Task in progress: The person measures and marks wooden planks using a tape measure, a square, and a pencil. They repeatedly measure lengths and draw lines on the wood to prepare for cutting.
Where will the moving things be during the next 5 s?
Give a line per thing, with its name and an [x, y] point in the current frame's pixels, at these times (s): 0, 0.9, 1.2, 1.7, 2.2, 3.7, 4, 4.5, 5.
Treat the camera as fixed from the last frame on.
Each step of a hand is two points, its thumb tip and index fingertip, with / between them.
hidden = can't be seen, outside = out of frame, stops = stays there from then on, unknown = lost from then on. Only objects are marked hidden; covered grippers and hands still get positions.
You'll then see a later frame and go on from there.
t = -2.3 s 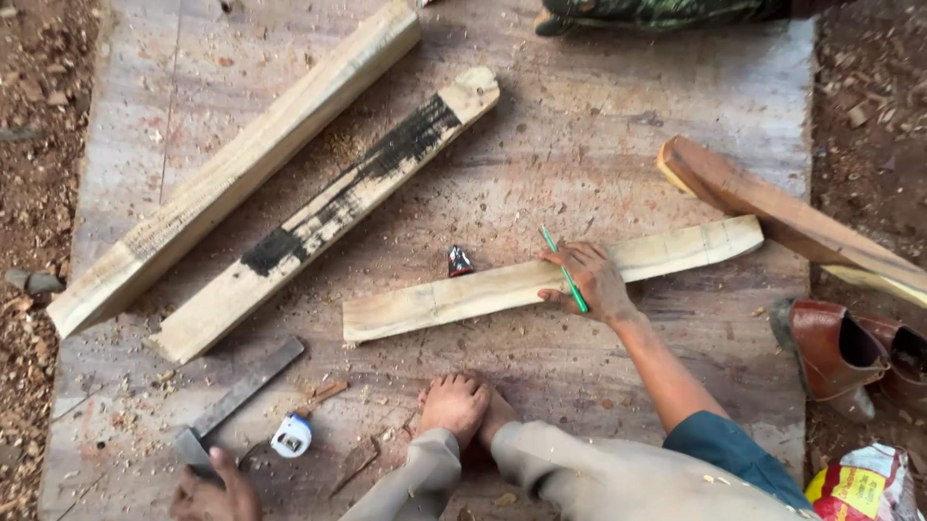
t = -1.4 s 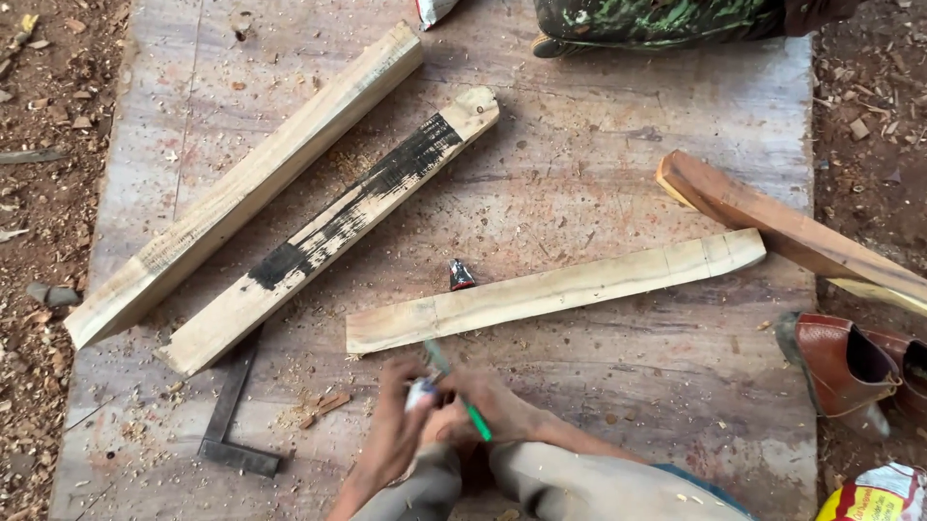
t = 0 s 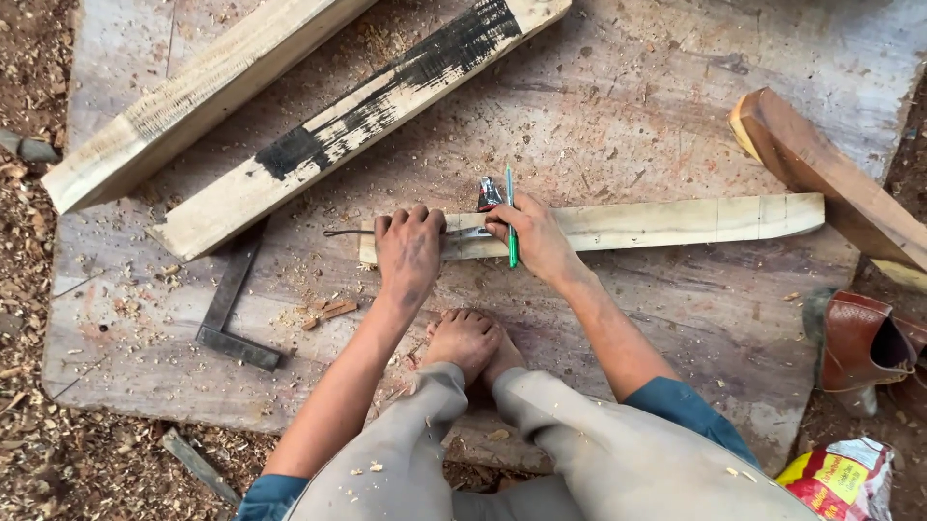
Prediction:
green pen: [511, 217] [518, 209] [544, 226] [508, 263] [509, 264] [508, 263] [508, 263] [507, 261] [513, 267]
left hand: [438, 233]/[437, 229] [437, 214]/[443, 220] [438, 208]/[440, 221] [435, 219]/[438, 224] stops
right hand: [487, 228]/[490, 217] [492, 224]/[499, 213] [514, 228]/[517, 221] [483, 258]/[487, 244] [482, 253]/[490, 244] stops

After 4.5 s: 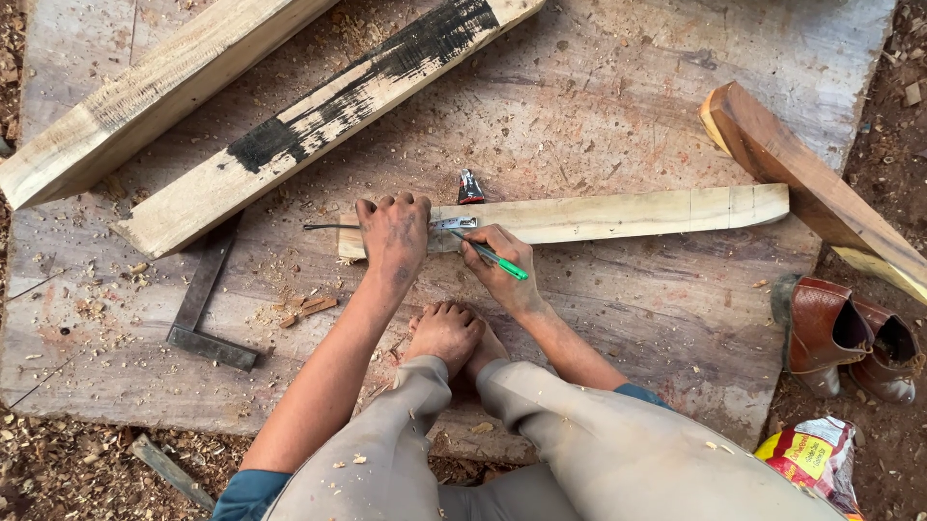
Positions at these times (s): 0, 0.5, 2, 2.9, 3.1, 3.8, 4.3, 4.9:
green pen: [491, 255] [497, 260] [524, 248] [523, 247] [524, 247] [441, 374] [425, 403] [433, 395]
right hand: [464, 245]/[472, 238] [467, 251]/[476, 243] [493, 238]/[505, 237] [493, 237]/[504, 238] [493, 239]/[504, 239] [435, 420]/[394, 404] [421, 449]/[387, 436] [417, 446]/[408, 430]

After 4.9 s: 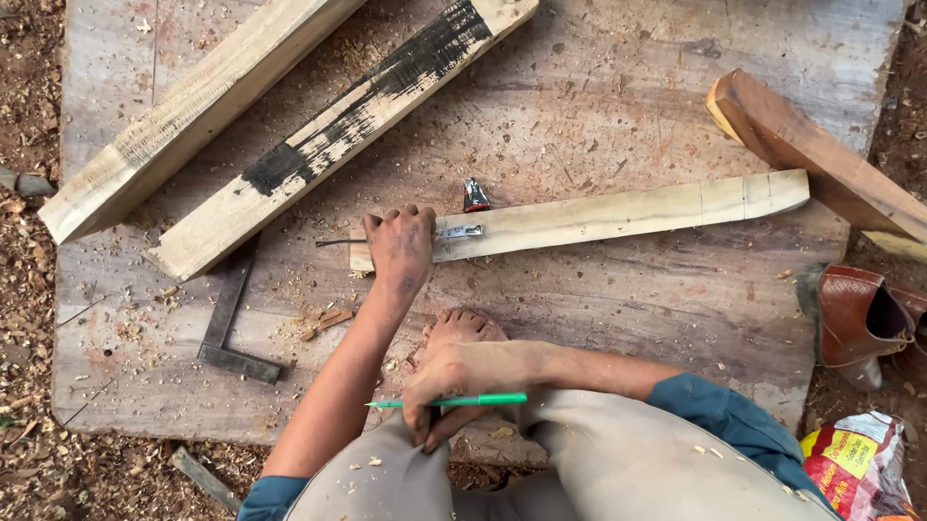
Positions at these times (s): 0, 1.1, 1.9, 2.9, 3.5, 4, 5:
green pen: [448, 401] [439, 381] [431, 391] [426, 391] [431, 395] stops
right hand: [433, 452]/[424, 436] [416, 419]/[404, 405] [425, 427]/[409, 417] [425, 427]/[400, 412] [435, 433]/[412, 419] stops

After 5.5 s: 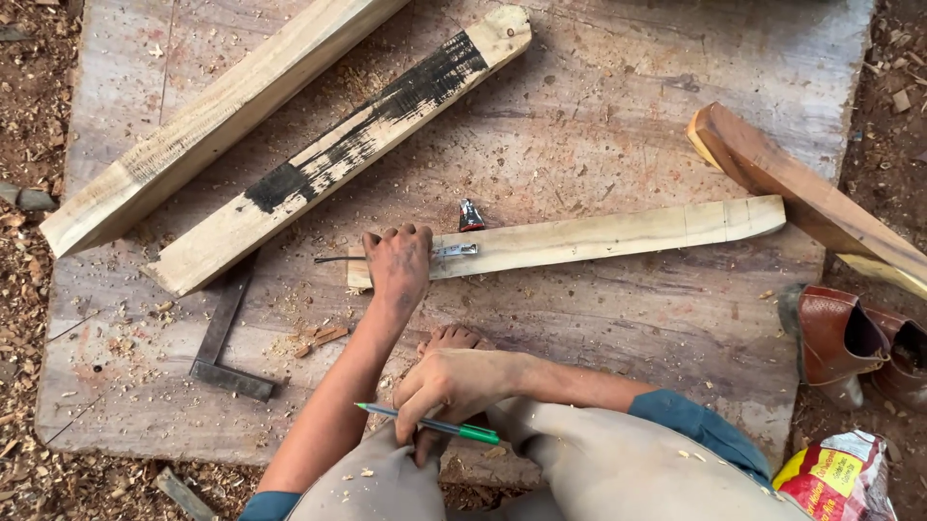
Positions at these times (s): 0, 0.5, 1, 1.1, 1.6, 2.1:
green pen: [427, 423] [436, 364] [498, 238] stops
white and blue tape measure: [436, 252] [428, 246] [424, 238] stops
left hand: [422, 244]/[423, 252] [414, 241]/[415, 240] stops
right hand: [429, 462]/[410, 446] [419, 390]/[411, 376] [468, 237]/[479, 215] stops

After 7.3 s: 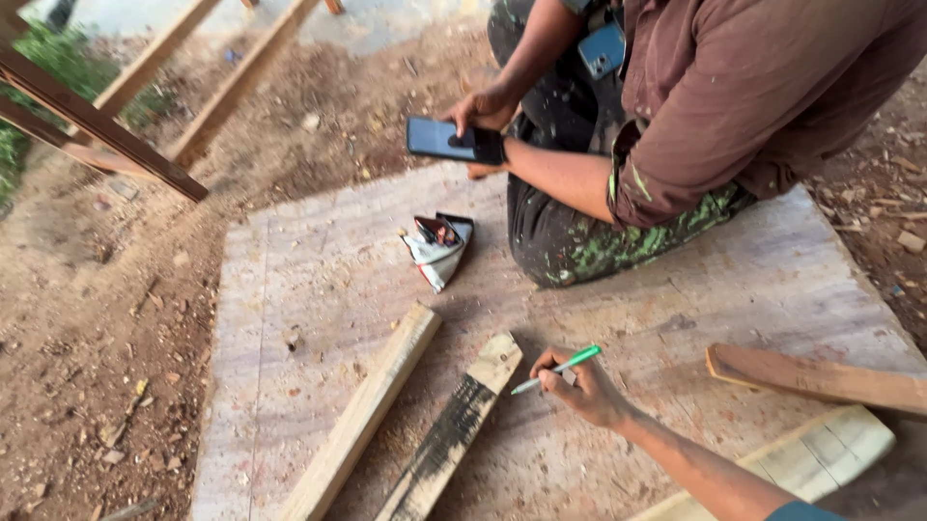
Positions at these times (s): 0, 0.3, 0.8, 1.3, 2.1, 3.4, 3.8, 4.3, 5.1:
green pen: [556, 370] [593, 400] [645, 513] outside outside outside outside outside outside
pale curved wooden plank with pen marks: [753, 475] [753, 475] [753, 475] [753, 475] [753, 475] outside outside stops
right hand: [542, 377]/[539, 379] [576, 411]/[575, 404] outside/[612, 499] outside/[598, 519] outside/[611, 513] outside outside outside outside

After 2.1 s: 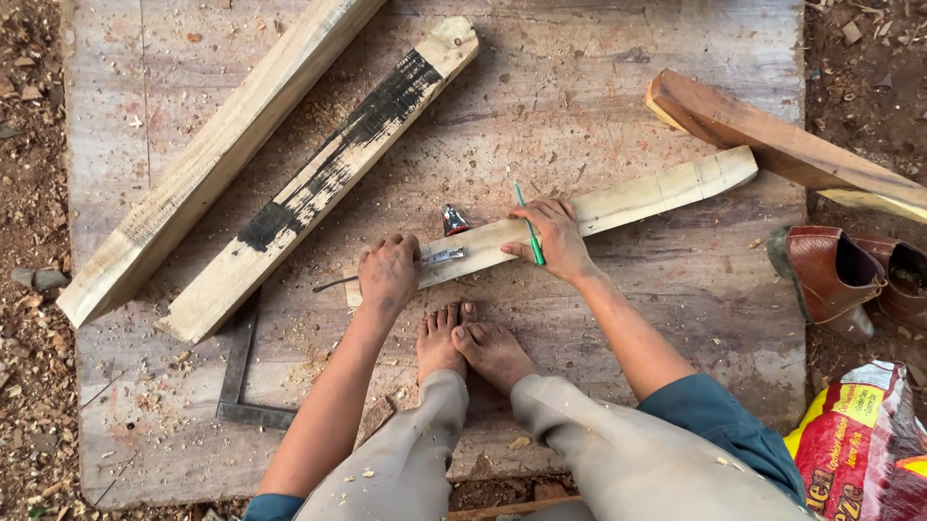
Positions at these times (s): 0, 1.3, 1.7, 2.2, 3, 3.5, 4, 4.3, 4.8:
green pen: [530, 226] [534, 235] [541, 256] [538, 251] [532, 250] [488, 269] [509, 253] stops
white and blue tape measure: [426, 259] [428, 272] [426, 299] [428, 297] [434, 293] [434, 293] [412, 311] [405, 311] [423, 333]
pale curved wooden plank with pen marks: [553, 223] [555, 230] [559, 241] [558, 242] [559, 242] [559, 244] [569, 240] [568, 240] [557, 236]
left hand: [422, 264]/[414, 256] [418, 269]/[416, 266] [420, 304]/[418, 286] [426, 302]/[421, 295] [432, 296]/[425, 291] [434, 296]/[427, 289] [419, 283]/[414, 282] [419, 284]/[411, 282] [438, 305]/[436, 302]
right hand: [502, 251]/[514, 215] [505, 259]/[517, 226] [513, 276]/[528, 253] [510, 271]/[524, 246] [504, 268]/[513, 248] [470, 281]/[474, 269] [513, 294]/[494, 247] [508, 287]/[497, 248] [489, 291]/[485, 248]

